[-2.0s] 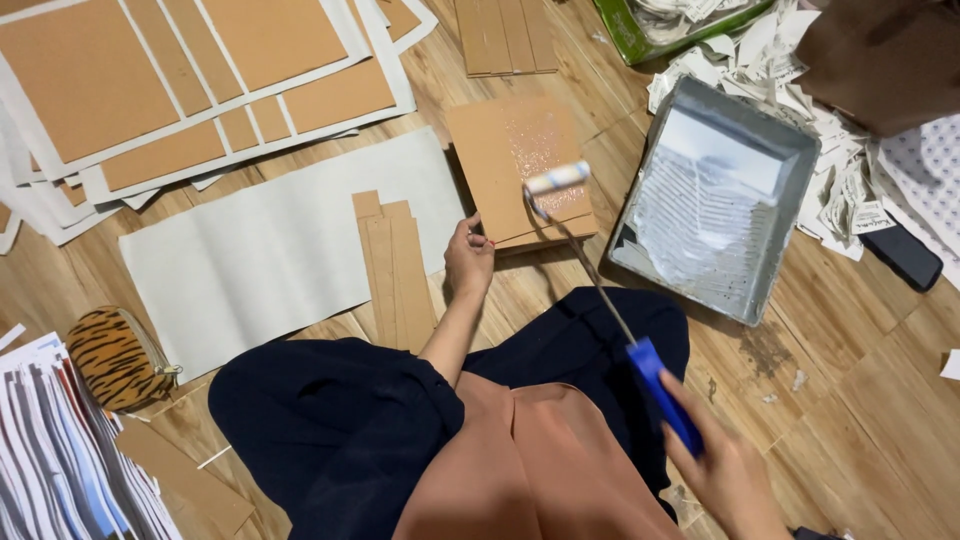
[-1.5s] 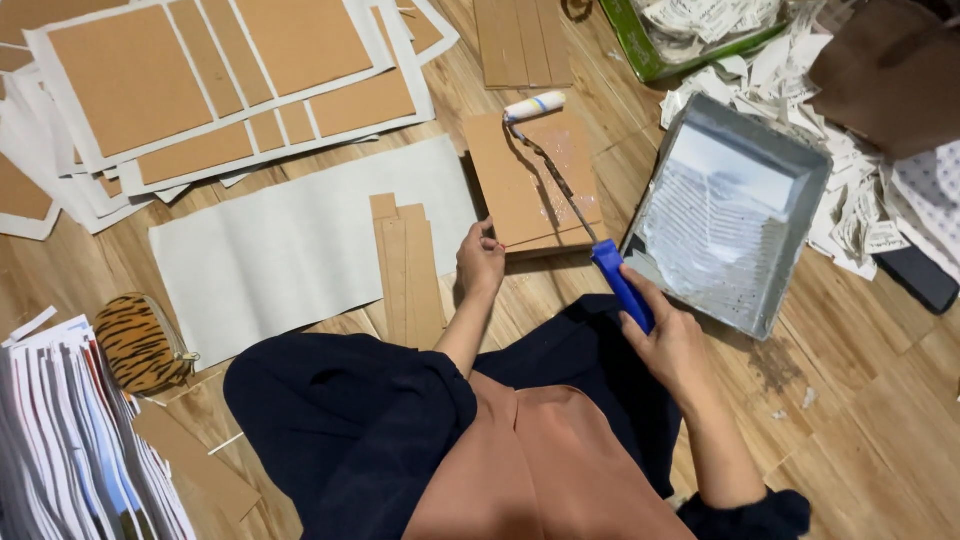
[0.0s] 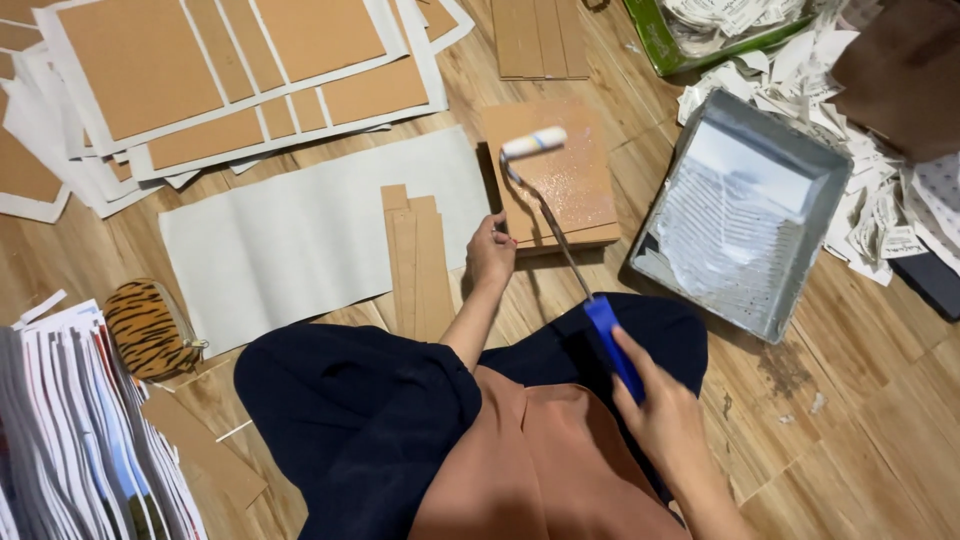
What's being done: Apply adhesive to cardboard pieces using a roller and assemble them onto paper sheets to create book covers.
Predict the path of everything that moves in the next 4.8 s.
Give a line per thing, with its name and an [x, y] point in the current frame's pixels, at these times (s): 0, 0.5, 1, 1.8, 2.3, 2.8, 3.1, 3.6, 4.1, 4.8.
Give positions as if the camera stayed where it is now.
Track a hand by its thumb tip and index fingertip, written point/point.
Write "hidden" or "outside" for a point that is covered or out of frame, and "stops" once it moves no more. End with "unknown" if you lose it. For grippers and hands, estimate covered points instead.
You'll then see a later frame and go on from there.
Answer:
paint roller with blue handle: [570, 258] [570, 270] [542, 215] [559, 280] [583, 337] [587, 356] [604, 362] [603, 355] [642, 340] [605, 221]
left hand: [507, 244]/[506, 215] [512, 244]/[508, 223] [513, 246]/[508, 224] [482, 264]/[485, 249] [458, 260]/[460, 250] [453, 260]/[456, 249] [455, 261]/[458, 251] [506, 243]/[508, 233] [515, 242]/[510, 238] [513, 245]/[508, 242]
right hand: [617, 382]/[619, 329] [623, 406]/[621, 351] [592, 330]/[584, 276] [619, 421]/[620, 360] [638, 489]/[643, 429] [645, 511]/[646, 447] [665, 524]/[675, 464] [651, 510]/[660, 447] [704, 505]/[713, 456] [648, 344]/[655, 289]

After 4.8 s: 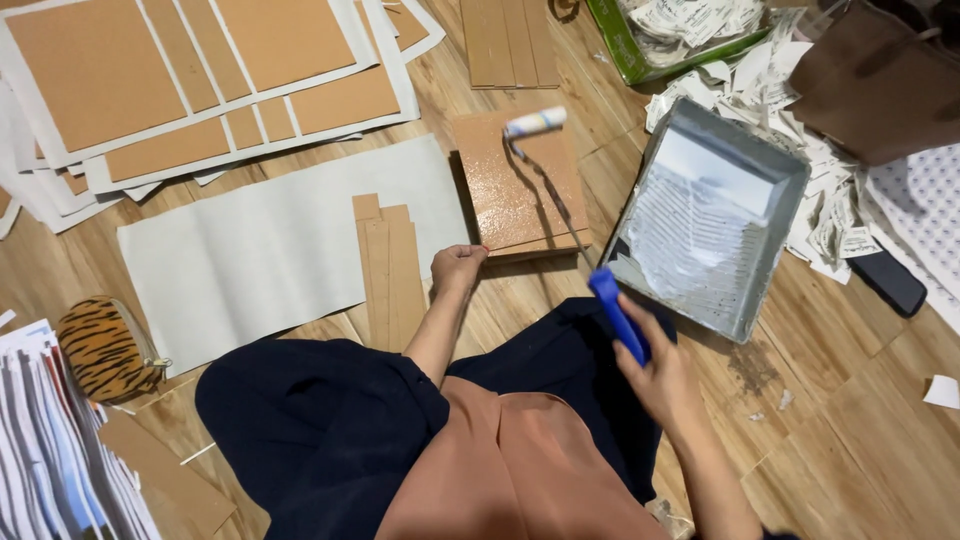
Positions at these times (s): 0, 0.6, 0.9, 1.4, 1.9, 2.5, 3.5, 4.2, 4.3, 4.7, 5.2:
paint roller with blue handle: [573, 229] [570, 231] [539, 231] [638, 222] [726, 304] [712, 289] stops
rectangular brown cardboard panel: [521, 177] [521, 177] [521, 177] [517, 182] [507, 205] [496, 230] [554, 227] [861, 353] [807, 360] stops
left hand: [486, 253]/[482, 251] [487, 252]/[489, 253] [483, 250]/[486, 253] [484, 255]/[485, 256] [464, 274]/[457, 260] [449, 304]/[444, 286] [479, 304]/[477, 287] [476, 312]/[476, 293] [457, 309]/[458, 292] [421, 263]/[408, 242] [382, 275]/[352, 268]
right hand: [618, 351]/[623, 296] [611, 344]/[613, 295] [581, 355]/[588, 304] [649, 351]/[676, 312] [720, 406]/[740, 382] [627, 338]/[620, 318] [618, 301]/[612, 288] [853, 463]/[861, 453] [819, 478]/[831, 467] [686, 319]/[685, 302] [386, 304]/[419, 282]

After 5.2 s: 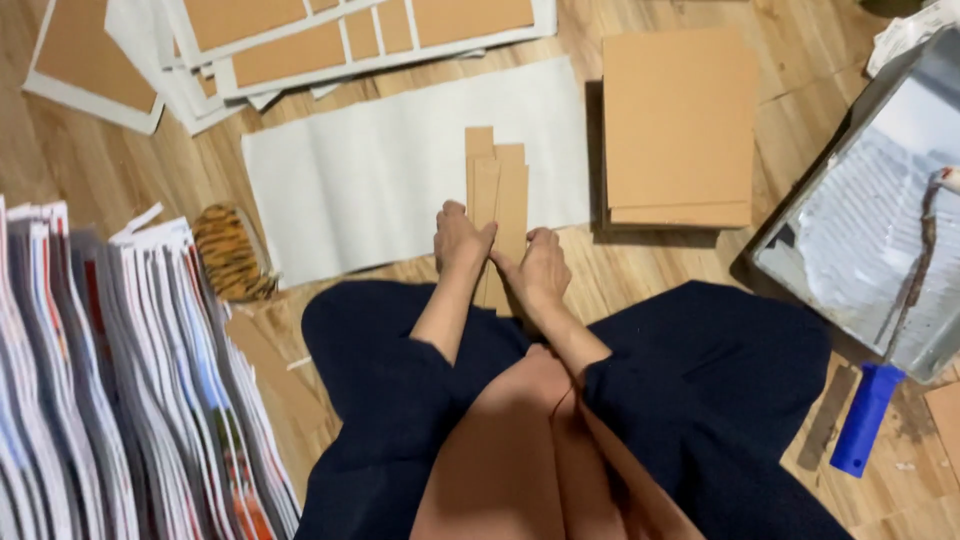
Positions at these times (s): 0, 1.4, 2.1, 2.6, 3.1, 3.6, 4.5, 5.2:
paint roller with blue handle: [905, 307] [906, 315] [946, 425] [740, 297] [741, 316] [749, 170] [679, 239] [676, 278]
left hand: [491, 227]/[461, 213] [579, 217]/[561, 198] [595, 214]/[603, 198] [601, 212]/[607, 187] [602, 216]/[607, 192] [602, 215]/[609, 197] [604, 214]/[608, 204] [579, 227]/[574, 208]
right hand: [493, 261]/[530, 241] [826, 408]/[906, 401] outside [782, 476]/[803, 412] [783, 497]/[805, 436] [794, 324]/[808, 261] [720, 408]/[732, 346] [725, 461]/[737, 400]

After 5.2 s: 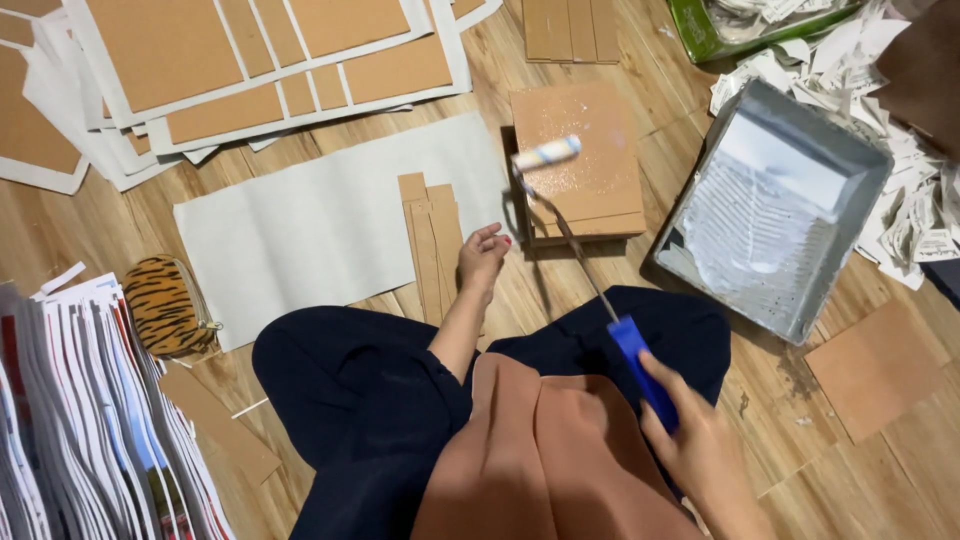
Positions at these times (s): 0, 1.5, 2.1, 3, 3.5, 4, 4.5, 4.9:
paint roller with blue handle: [591, 273] [629, 336] [636, 316] [628, 205] [603, 184] [593, 280] [634, 341] [776, 298]
left hand: [507, 242]/[500, 227] [533, 225]/[528, 221] [530, 227]/[531, 226] [527, 227]/[524, 224] [529, 226]/[526, 224] [527, 229]/[529, 231] [491, 242]/[496, 234] [499, 218]/[491, 210]
right hand: [647, 414]/[648, 360] [681, 488]/[687, 434] [685, 472]/[694, 418] [668, 334]/[681, 283] [632, 294]/[644, 247] [652, 423]/[659, 376] [710, 516]/[717, 461] [770, 428]/[805, 401]

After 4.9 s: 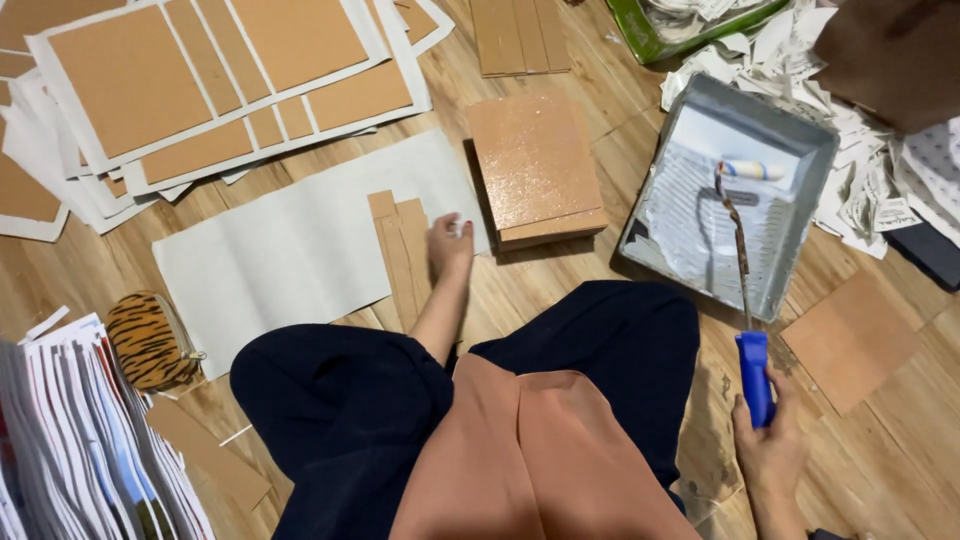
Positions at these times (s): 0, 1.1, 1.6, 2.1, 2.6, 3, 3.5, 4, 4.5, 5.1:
paint roller with blue handle: [742, 278] [722, 284] stops
bunch of narrow cardboard strips: [403, 262] [410, 253] [423, 256] [89, 397] [184, 494] [207, 501] hidden hidden hidden hidden
tiger-striped pouch: [150, 342] [150, 342] [150, 342] [150, 342] [150, 342] [150, 342] [150, 342] [146, 330] [90, 311] [18, 294]
left hand: [465, 224]/[458, 217] [442, 279]/[394, 266] [441, 282]/[414, 281] [135, 429]/[86, 400] [212, 411]/[187, 402] [243, 499]/[239, 487] [94, 500]/[109, 468] [180, 371]/[150, 331] [139, 337]/[104, 316] [215, 278]/[180, 241]
right hand: [741, 401]/[771, 371] [454, 332]/[458, 303] [451, 309]/[470, 286] [526, 259]/[530, 247] [598, 213]/[598, 202] [519, 231]/[521, 214] [436, 247]/[426, 225] [437, 288]/[438, 265] [431, 281]/[438, 257] [433, 277]/[433, 251]

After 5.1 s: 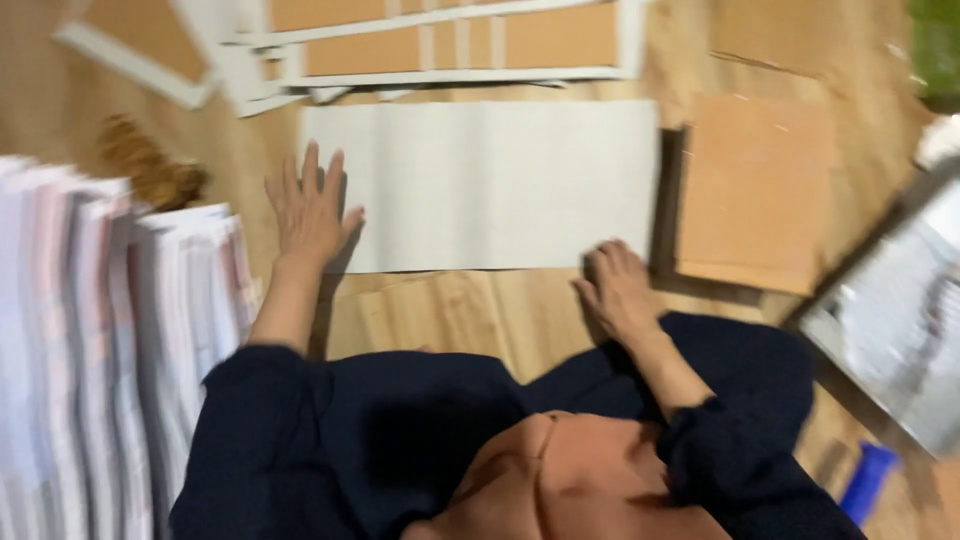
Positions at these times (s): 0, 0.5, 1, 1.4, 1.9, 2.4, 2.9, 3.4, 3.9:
rectangular brown cardboard panel: [758, 185] [758, 185] [779, 166] [779, 161] [779, 161] [779, 161] [790, 155] [806, 142] [613, 119]
stack of brown cardboard panels: [751, 199] [751, 199] [769, 177] [764, 187] stops
left hand: [358, 211]/[335, 160] [464, 283]/[462, 231] [477, 307]/[474, 251] [493, 330]/[491, 272] [482, 307]/[468, 264] [467, 289]/[453, 254] [458, 288]/[440, 259] [448, 286]/[431, 259] [412, 263]/[413, 258]
right hand: [582, 283]/[593, 256] [657, 289]/[657, 277] [715, 273]/[708, 269] [611, 266]/[651, 240] [609, 267]/[645, 234] [680, 237]/[725, 207] [731, 203]/[761, 201] [782, 177]/[790, 175] [644, 160]/[668, 158]

